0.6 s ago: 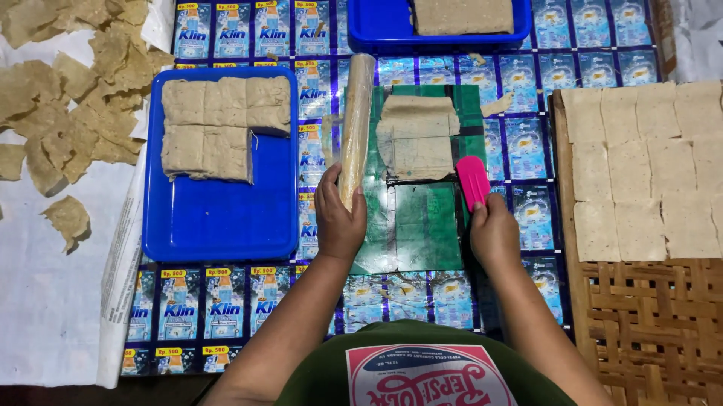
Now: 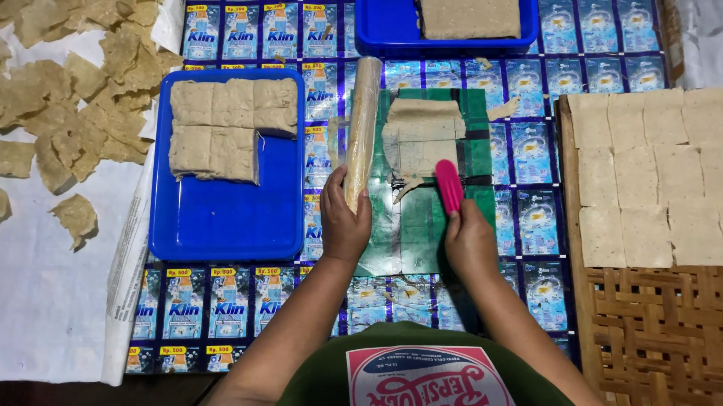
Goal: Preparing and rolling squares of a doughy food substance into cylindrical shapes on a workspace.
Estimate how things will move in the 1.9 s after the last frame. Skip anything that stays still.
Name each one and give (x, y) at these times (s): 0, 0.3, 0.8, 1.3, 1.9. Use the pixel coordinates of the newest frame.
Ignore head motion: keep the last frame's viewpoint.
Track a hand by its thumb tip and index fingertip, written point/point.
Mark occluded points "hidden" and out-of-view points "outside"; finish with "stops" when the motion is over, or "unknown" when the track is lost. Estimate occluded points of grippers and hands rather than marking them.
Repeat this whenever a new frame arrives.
plastic-wrapped rolling pin: (360, 138) (363, 136) (383, 123) stops
pink plastic spatula: (450, 189) (428, 191) (489, 196) (465, 155) (453, 171)
thin dough square: (428, 158) (428, 158) (428, 158) (437, 143) (401, 152)
small dough trimming: (408, 187) (377, 207) stops
left hand: (363, 191)/(345, 170) (364, 191)/(348, 169) (419, 199)/(403, 161) (441, 149)/(436, 146) (396, 142)/(399, 138)
right hand: (453, 216)/(456, 216) (435, 216)/(436, 212) (503, 214)/(499, 198) (487, 169)/(471, 160) (461, 167)/(452, 152)

